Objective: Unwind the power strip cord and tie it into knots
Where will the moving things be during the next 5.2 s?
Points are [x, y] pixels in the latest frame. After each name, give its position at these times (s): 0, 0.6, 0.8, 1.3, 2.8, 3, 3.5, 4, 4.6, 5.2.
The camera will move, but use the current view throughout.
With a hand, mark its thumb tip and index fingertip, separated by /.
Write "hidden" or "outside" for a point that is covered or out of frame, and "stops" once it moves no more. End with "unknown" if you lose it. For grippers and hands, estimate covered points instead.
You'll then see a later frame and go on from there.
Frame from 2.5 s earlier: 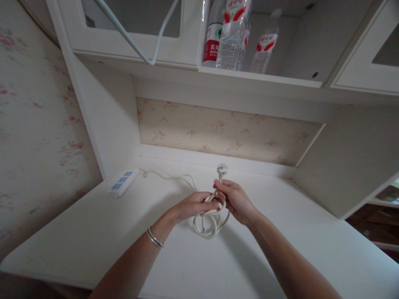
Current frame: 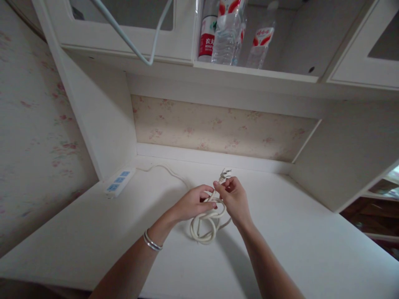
white power strip with cord: [204, 223] [219, 209] [218, 208] [207, 204] [193, 187] [198, 192] [201, 200] [215, 203] [206, 202] [205, 204]
left hand: [218, 206]/[217, 197] [206, 213]/[220, 191] [216, 234]/[220, 188] [216, 211]/[211, 186] [202, 189]/[205, 194] [203, 191]/[206, 199] [205, 191]/[202, 189] [217, 216]/[217, 197] [204, 188]/[203, 200] [202, 188]/[203, 195]
right hand: [217, 183]/[223, 186] [220, 189]/[217, 182] [219, 195]/[217, 183] [226, 189]/[225, 186] [217, 202]/[217, 184] [213, 208]/[211, 191] [217, 214]/[215, 223] [226, 221]/[222, 225] [220, 218]/[216, 216] [218, 208]/[216, 210]

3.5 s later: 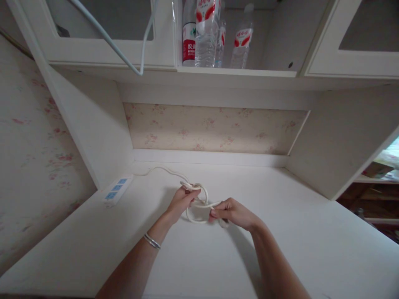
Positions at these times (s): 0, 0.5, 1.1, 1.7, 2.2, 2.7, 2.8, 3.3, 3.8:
white power strip with cord: [197, 199] [209, 201] [201, 201] [201, 203] [213, 195] [231, 181] [231, 181] [219, 201] [211, 201]
left hand: [200, 190]/[197, 189] [212, 214]/[212, 195] [198, 188]/[200, 199] [197, 188]/[199, 194] [192, 185]/[185, 198] [186, 190]/[181, 197] [185, 186]/[182, 193] [192, 180]/[196, 175] [194, 182]/[201, 182]
right hand: [212, 212]/[211, 221] [219, 217]/[217, 221] [216, 215]/[212, 214] [212, 206]/[211, 208] [265, 193]/[265, 203] [301, 179]/[299, 179] [292, 181]/[289, 176] [235, 212]/[227, 216] [216, 185]/[222, 194]

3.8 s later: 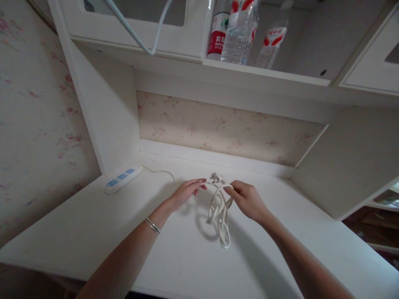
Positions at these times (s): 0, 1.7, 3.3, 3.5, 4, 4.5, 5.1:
white power strip with cord: [218, 203] [203, 190] [205, 202] [208, 201] [213, 198] [215, 209] [245, 188]
left hand: [202, 181]/[208, 182] [207, 196]/[202, 178] [197, 204]/[207, 198] [201, 206]/[210, 193] [206, 207]/[206, 188] [184, 181]/[181, 182] [185, 183]/[182, 189]

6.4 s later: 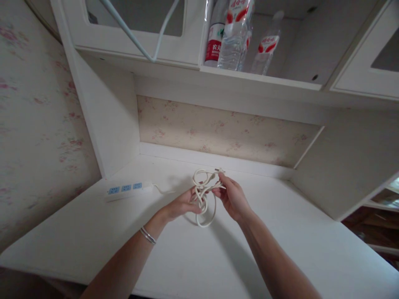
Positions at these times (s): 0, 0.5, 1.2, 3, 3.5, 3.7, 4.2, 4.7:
white power strip with cord: [203, 191] [205, 195] [198, 188] [189, 187] [195, 191] [195, 190] [194, 193] [197, 200]
left hand: [203, 212]/[208, 190] [209, 204]/[210, 193] [201, 197]/[202, 184] [190, 195]/[186, 185] [191, 195]/[194, 189] [190, 189]/[192, 186] [193, 192]/[190, 198] [196, 194]/[195, 190]
right hand: [219, 174]/[216, 179] [220, 173]/[217, 178] [217, 203]/[210, 195] [219, 191]/[222, 185] [210, 186]/[213, 177] [210, 184]/[208, 180] [206, 190]/[203, 186] [210, 200]/[205, 196]

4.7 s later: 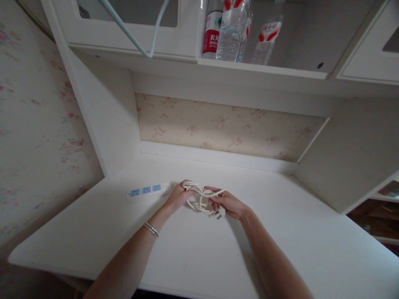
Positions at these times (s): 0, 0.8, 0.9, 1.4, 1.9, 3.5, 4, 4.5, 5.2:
white power strip with cord: [199, 197] [228, 197] [226, 199] [204, 199] [206, 194] [237, 159] [247, 161] [244, 163] [233, 161]
left hand: [197, 191]/[197, 187] [186, 180]/[183, 185] [188, 181]/[182, 189] [192, 187]/[196, 180] [209, 203]/[211, 194] [192, 187]/[186, 195] [184, 186]/[184, 187] [178, 177]/[179, 175] [158, 157]/[158, 152]
right hand: [212, 197]/[207, 193] [271, 206]/[276, 217] [269, 205]/[271, 213] [228, 209]/[228, 212] [209, 187]/[205, 185] [270, 163]/[272, 166] unknown

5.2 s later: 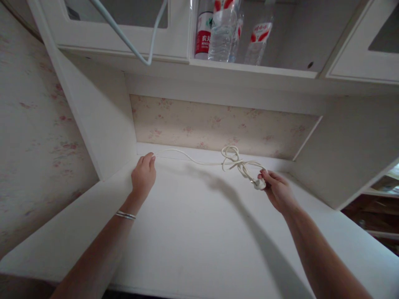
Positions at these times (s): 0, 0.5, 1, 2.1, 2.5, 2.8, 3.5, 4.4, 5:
white power strip with cord: [227, 161] [215, 175] [198, 182] [211, 178] [209, 186] [198, 197] [183, 181] [179, 184] [183, 179]
left hand: [152, 159]/[152, 154] [167, 167]/[164, 172] [172, 180]/[176, 181] [182, 177]/[186, 179] [179, 178]/[182, 183] [183, 181]/[187, 182] [191, 194]/[186, 175] [187, 195]/[187, 189] unknown
right hand: [262, 172]/[260, 177] [248, 178]/[244, 181] [234, 179]/[229, 179] [226, 177]/[227, 168] [217, 182]/[222, 188] [205, 169]/[209, 183] [205, 160]/[202, 167] [200, 165]/[198, 168] [186, 191]/[188, 180]

